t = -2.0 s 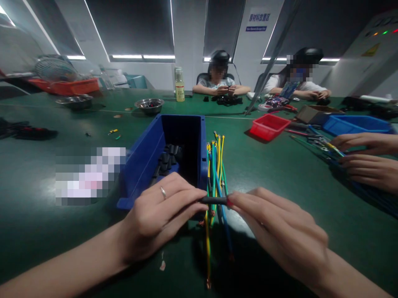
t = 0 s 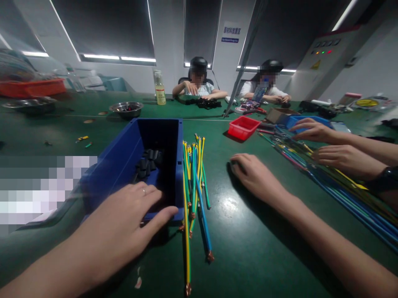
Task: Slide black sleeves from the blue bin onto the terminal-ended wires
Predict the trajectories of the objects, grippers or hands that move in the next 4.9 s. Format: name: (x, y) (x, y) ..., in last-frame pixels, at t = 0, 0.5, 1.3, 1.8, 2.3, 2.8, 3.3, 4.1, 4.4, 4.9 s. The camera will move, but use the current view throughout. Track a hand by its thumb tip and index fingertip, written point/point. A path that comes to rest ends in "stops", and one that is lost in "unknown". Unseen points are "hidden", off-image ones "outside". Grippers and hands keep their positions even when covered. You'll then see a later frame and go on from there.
yellow-green wire with ring terminal: hidden (223, 190) (246, 157) (251, 160) (229, 182) (219, 191) (217, 194) (216, 195) (235, 160) (289, 178)
black sleeve: hidden hidden hidden hidden (156, 195) (157, 194) (159, 198) (182, 193) (220, 131) (264, 148)
left hand: (174, 207)/(166, 203) (175, 215)/(174, 200) (154, 204)/(167, 193) (167, 213)/(170, 191) (160, 202)/(161, 190) (157, 200)/(161, 190) (163, 204)/(166, 193) (173, 213)/(166, 178) (176, 204)/(163, 201) (179, 213)/(159, 219)
right hand: (236, 167)/(233, 163) (217, 181)/(211, 181) (248, 164)/(239, 161) (247, 161)/(246, 164) (231, 180)/(230, 184) (224, 189)/(223, 193) (223, 193)/(222, 196) (222, 191)/(221, 196) (235, 166)/(230, 152) (272, 161)/(276, 172)

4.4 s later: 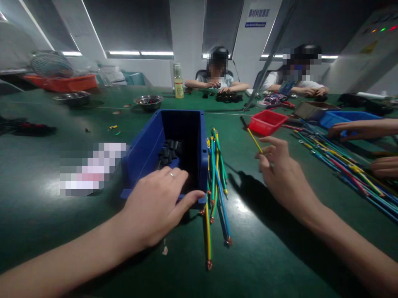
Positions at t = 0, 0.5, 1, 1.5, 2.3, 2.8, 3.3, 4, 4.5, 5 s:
yellow-green wire with ring terminal: (262, 152) (321, 178) (352, 176) hidden hidden hidden hidden hidden hidden hidden
black sleeve: (244, 123) (291, 144) hidden hidden hidden hidden hidden hidden hidden hidden
green wire with yellow-collared terminals: hidden hidden hidden hidden hidden hidden hidden hidden (248, 199) (256, 177)
small pile of colored wires: (215, 176) (215, 176) (215, 176) (215, 176) (215, 176) (215, 176) (215, 176) (215, 176) (217, 179) (227, 178)
short yellow-green wire: hidden hidden (224, 170) (232, 179) (254, 178) (249, 161) (254, 154) (237, 165) hidden hidden
left hand: (201, 189)/(186, 186) (204, 196)/(182, 202) (202, 198)/(180, 195) (202, 196)/(181, 195) (185, 196)/(200, 194) (195, 205)/(204, 200) (199, 204)/(208, 207) (199, 203)/(204, 201) stops
right hand: (259, 160)/(254, 145) (301, 159)/(304, 171) (224, 189)/(213, 165) (232, 179)/(222, 171) (245, 173)/(241, 165) (255, 166)/(250, 164) (260, 163)/(251, 156) (234, 174)/(228, 166) (223, 165)/(214, 151) (215, 172)/(212, 148)

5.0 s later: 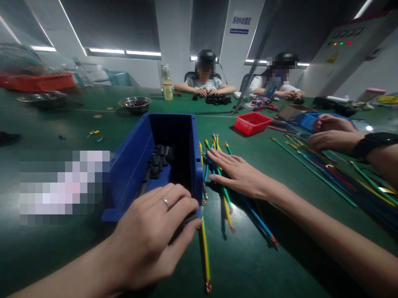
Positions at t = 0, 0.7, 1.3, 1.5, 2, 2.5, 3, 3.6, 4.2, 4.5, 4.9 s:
green wire with yellow-collared terminals: (250, 181) (263, 193) (246, 193) (263, 172) (252, 182) (250, 182) (254, 183) (252, 183) (252, 184) (245, 193) (246, 190)
black sleeve: (190, 218) (197, 216) (203, 215) (206, 214) (180, 190) (181, 194) (180, 190) (181, 191) (181, 191) (190, 203) (193, 196)
left hand: (195, 215)/(200, 213) (185, 212)/(200, 212) (201, 220)/(211, 216) (195, 219)/(204, 215) (176, 199)/(172, 201) (176, 203)/(175, 204) (176, 199)/(174, 202) (183, 201)/(178, 205) (180, 200)/(175, 206) (189, 210)/(188, 212) (194, 210)/(187, 187)
right hand: (209, 178)/(205, 152) (243, 168)/(251, 172) (231, 163)/(231, 170) (250, 151)/(249, 152) (250, 181)/(253, 185) (249, 181)/(250, 186) (252, 182)/(250, 186) (251, 184)/(248, 187) (250, 184)/(248, 189) (245, 194)/(241, 194) (244, 190)/(243, 191)

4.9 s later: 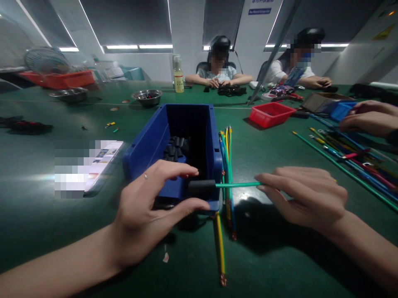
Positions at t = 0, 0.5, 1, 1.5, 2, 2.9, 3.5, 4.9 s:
green wire with yellow-collared terminals: (260, 184) (258, 185) (281, 148) (288, 194) (277, 193) (275, 188) (272, 185) hidden
black sleeve: (202, 186) (207, 191) (250, 117) (253, 135) (251, 141) (249, 140) (249, 140) hidden
large blue bin: (179, 155) (179, 155) (179, 155) (179, 155) (179, 155) (164, 146) (176, 157) (178, 157)
large bundle of colored wires: (358, 161) (358, 161) (358, 161) (358, 161) (358, 161) (358, 161) (358, 161) (335, 185)
left hand: (202, 199)/(195, 176) (201, 199)/(202, 189) (202, 197)/(187, 160) (211, 208)/(189, 206) (213, 211)/(196, 206) (203, 232)/(194, 239) (206, 214)/(197, 208) (210, 217)/(199, 208)
right hand: (258, 184)/(256, 184) (255, 186)/(253, 184) (275, 155)/(274, 156) (265, 160)/(272, 165) (264, 169)/(268, 174) (262, 168)/(267, 175) (264, 169)/(268, 176) (305, 154)/(312, 161)

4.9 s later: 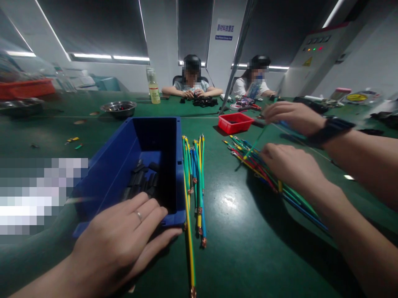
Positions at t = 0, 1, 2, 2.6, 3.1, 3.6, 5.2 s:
large bundle of colored wires: (277, 180) (287, 190) (214, 184) stops
yellow wire with silver terminal: hidden hidden hidden (226, 183) (251, 185) (240, 189) (231, 194)
right hand: (261, 156)/(267, 162) (253, 171)/(264, 165) (205, 150)/(212, 158) (210, 156)/(216, 167) (216, 157)/(226, 160) (232, 170)/(233, 174) (203, 170)/(196, 157)

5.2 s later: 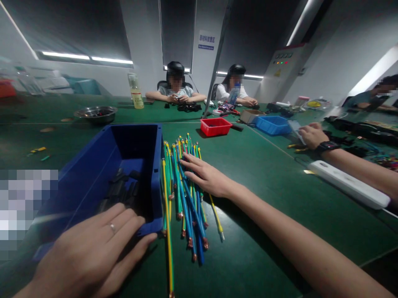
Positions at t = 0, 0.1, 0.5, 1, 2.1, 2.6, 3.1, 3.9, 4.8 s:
long green-yellow wire with ring terminal: hidden hidden hidden hidden (245, 168) (222, 192) (219, 201) (215, 204) (216, 202)
black sleeve: hidden hidden hidden hidden (130, 197) (133, 220) (142, 220) (153, 226) (149, 222)
right hand: (184, 175)/(178, 163) (186, 174)/(179, 162) (187, 172)/(179, 163) (200, 162)/(197, 161) (222, 158)/(220, 154) (216, 193)/(208, 192) (210, 202)/(197, 204) (211, 203)/(198, 210) (207, 206)/(194, 208)

